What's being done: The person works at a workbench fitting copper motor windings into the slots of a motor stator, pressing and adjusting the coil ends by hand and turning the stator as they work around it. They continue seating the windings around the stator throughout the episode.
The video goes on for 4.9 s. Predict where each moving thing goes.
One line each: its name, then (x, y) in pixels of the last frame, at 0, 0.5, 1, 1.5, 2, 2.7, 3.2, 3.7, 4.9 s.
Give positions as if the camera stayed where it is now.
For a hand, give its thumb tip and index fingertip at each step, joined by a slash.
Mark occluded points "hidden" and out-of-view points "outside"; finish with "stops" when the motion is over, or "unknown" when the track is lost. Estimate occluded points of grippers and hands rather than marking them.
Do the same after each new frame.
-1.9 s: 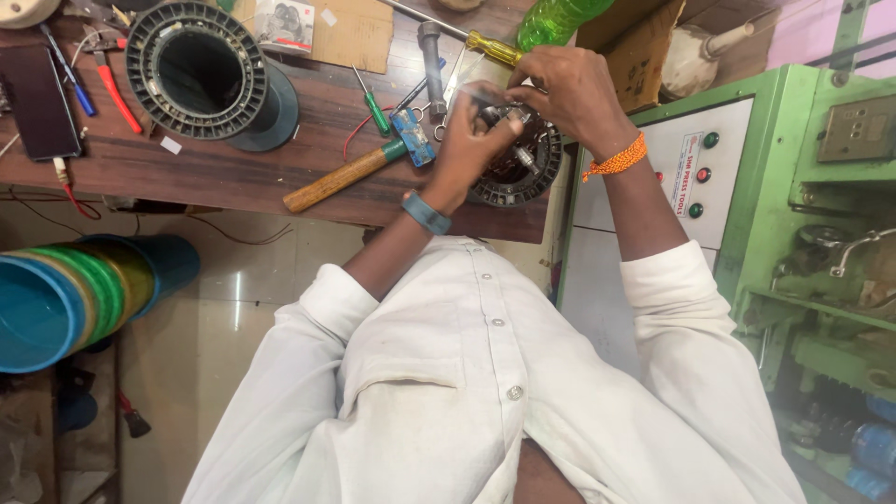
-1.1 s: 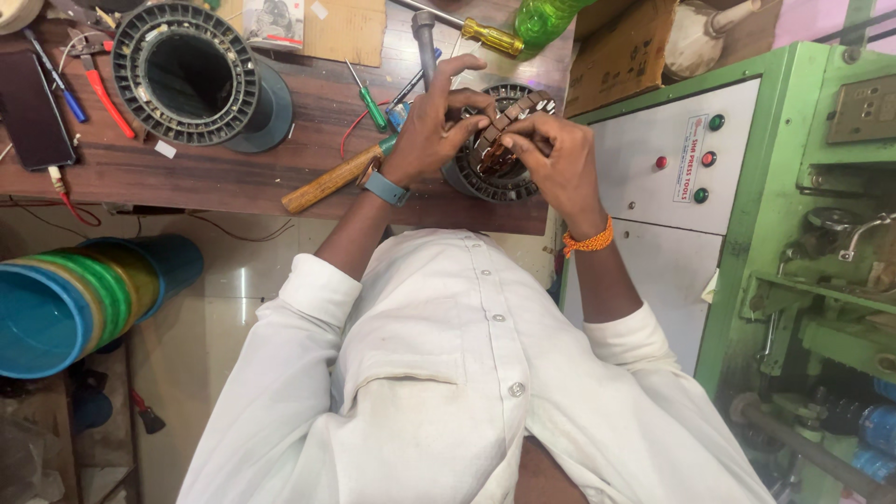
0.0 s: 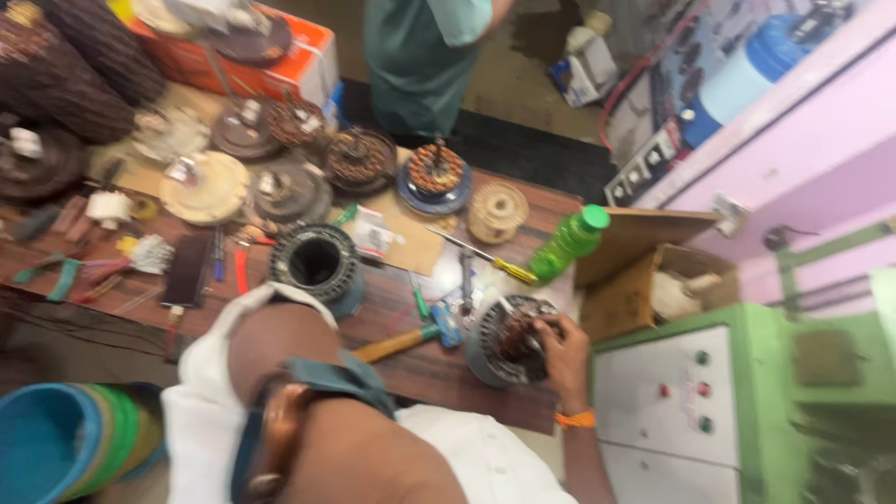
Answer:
motor stator with copper windings: (519, 340) (518, 329) (523, 327) (530, 321) (531, 321) (535, 330) (535, 331) (516, 337) (511, 335)
right hand: (536, 321)/(537, 321) (531, 324)/(532, 323) (532, 321)/(530, 321) (540, 312)/(538, 310) (540, 310)/(540, 309) (547, 327)/(548, 327) (545, 326)/(544, 325) (524, 332)/(521, 332) (521, 298)/(526, 294)

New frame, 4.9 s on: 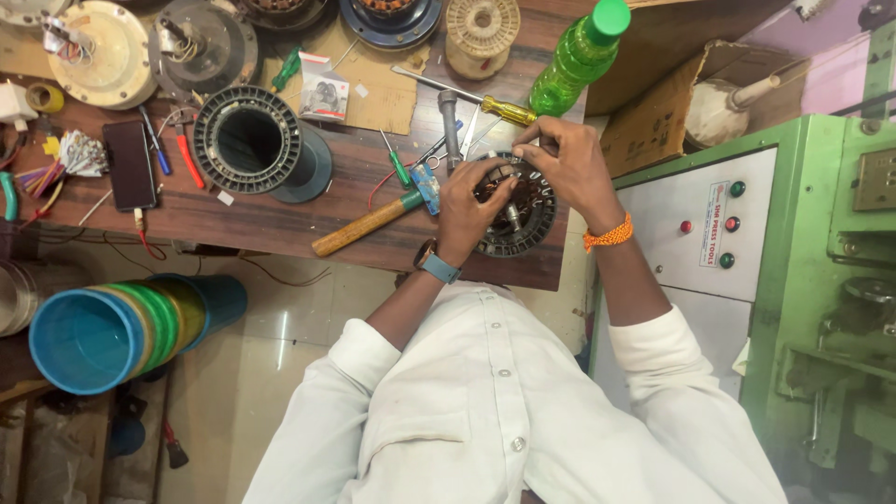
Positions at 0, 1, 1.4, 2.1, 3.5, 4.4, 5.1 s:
left hand: (512, 182)/(502, 162) (502, 185)/(501, 163) (512, 182)/(503, 168) (510, 181)/(498, 164) (502, 193)/(504, 167) (498, 167)/(499, 148) (493, 174)/(492, 146)
right hand: (519, 150)/(524, 145) (550, 190)/(563, 189) (534, 149)/(550, 142) (531, 147)/(544, 139) (544, 184)/(553, 183) (508, 155)/(518, 142) (511, 197)/(517, 192)

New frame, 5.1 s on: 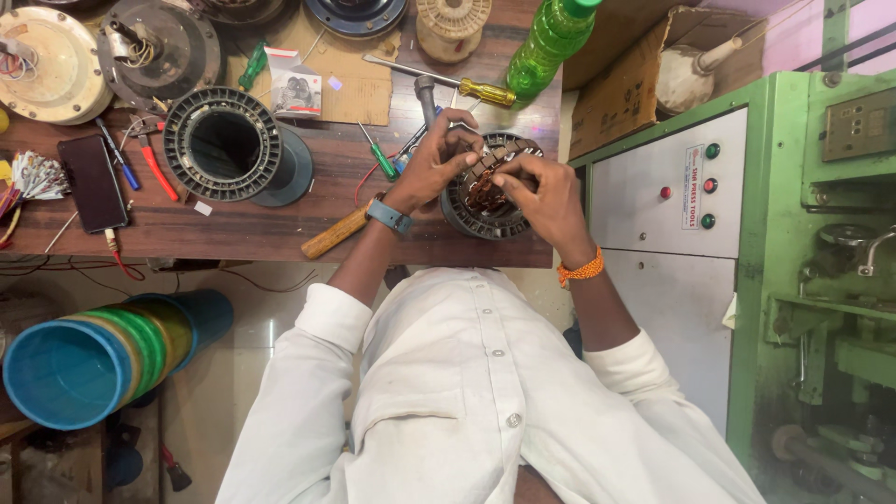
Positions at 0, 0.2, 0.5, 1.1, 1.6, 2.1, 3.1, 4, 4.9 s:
left hand: (479, 157)/(474, 128) (479, 160)/(479, 144) (504, 178)/(499, 150) (508, 159)/(496, 149) (508, 157)/(496, 148) (509, 156)/(496, 145) (488, 141)/(476, 99) (487, 168)/(487, 147) (500, 166)/(491, 145)
right hand: (499, 178)/(504, 173) (519, 175)/(525, 173) (535, 154)/(538, 152) (510, 137)/(528, 128) (517, 143)/(535, 130) (513, 150)/(530, 137) (487, 131)/(502, 116) (516, 176)/(522, 174) (510, 126)/(515, 113)

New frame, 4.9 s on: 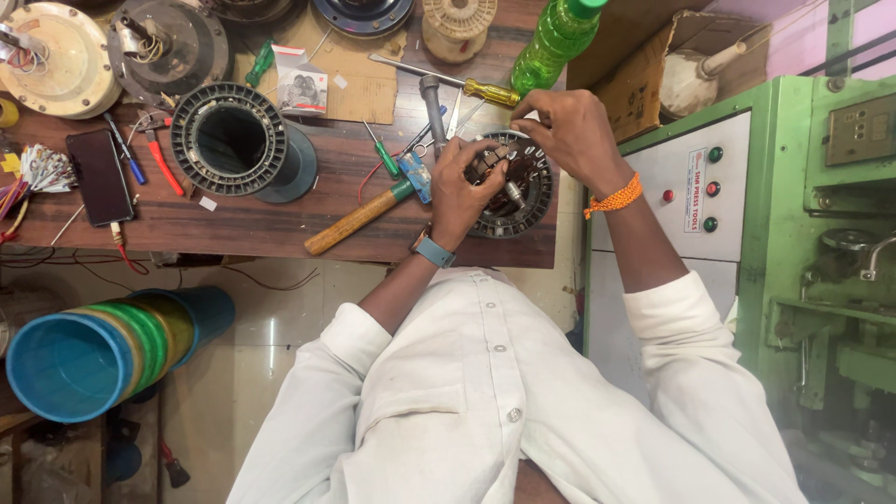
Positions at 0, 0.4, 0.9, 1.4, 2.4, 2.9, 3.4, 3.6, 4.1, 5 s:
left hand: (503, 166)/(495, 145) (477, 142)/(463, 116) (480, 162)/(473, 110) (500, 180)/(502, 155) (490, 142)/(480, 111) (484, 161)/(468, 101) (508, 169)/(503, 140) (510, 165)/(501, 140) (510, 165)/(503, 142) (495, 141)/(483, 109)
right hand: (513, 126)/(519, 113) (490, 133)/(502, 115) (502, 177)/(510, 169) (537, 161)/(544, 159) (489, 135)/(502, 114) (512, 177)/(519, 171) (538, 154)/(547, 152) (541, 154)/(547, 150) (542, 131)/(549, 129) (496, 128)/(508, 112)

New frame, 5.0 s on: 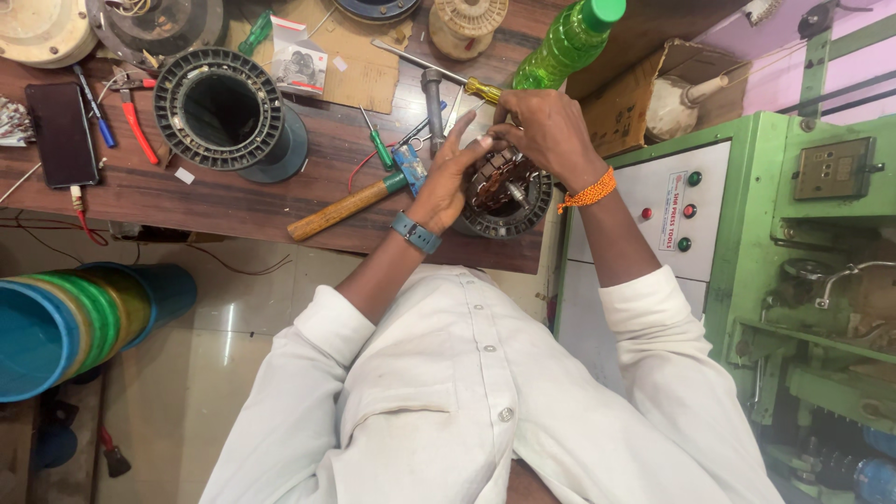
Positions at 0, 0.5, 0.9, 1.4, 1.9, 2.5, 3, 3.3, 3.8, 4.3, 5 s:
left hand: (491, 143)/(480, 110) (487, 162)/(474, 105) (505, 175)/(496, 130) (509, 166)/(498, 152) (512, 165)/(497, 152) (511, 161)/(496, 148) (509, 154)/(496, 130) (486, 151)/(461, 100) (484, 159)/(487, 140) (505, 187)/(507, 152) (513, 165)/(503, 136)
right hand: (493, 131)/(507, 116) (508, 183)/(516, 178) (554, 162)/(559, 162) (526, 118)/(536, 110) (561, 168)/(566, 168) (510, 115)/(523, 106) (492, 113)/(507, 102) (486, 136)/(500, 125) (522, 180)/(531, 181) (527, 186)/(530, 186) (552, 145)/(553, 148)

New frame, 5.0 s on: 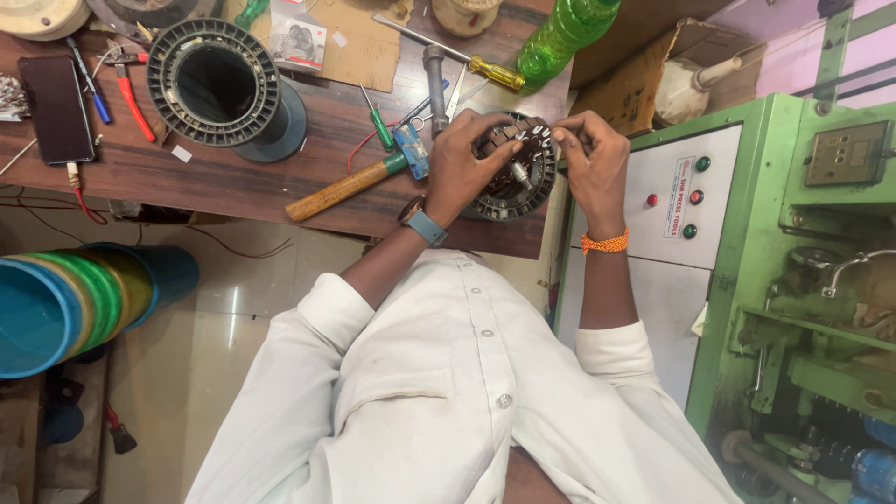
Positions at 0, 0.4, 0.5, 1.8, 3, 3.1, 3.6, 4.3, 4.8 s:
left hand: (516, 148)/(506, 117) (514, 143)/(503, 125) (513, 142)/(502, 125) (505, 142)/(503, 112) (494, 130)/(473, 82) (492, 137)/(474, 83) (497, 155)/(498, 127) (514, 149)/(497, 133) (497, 132)/(477, 83)
right hand: (556, 127)/(558, 130) (527, 102)/(537, 96) (520, 101)/(529, 94) (551, 149)/(562, 154) (495, 121)/(512, 105) (499, 140)/(516, 130) (544, 160)/(553, 162) (514, 110)/(533, 101) (486, 118)/(498, 104)

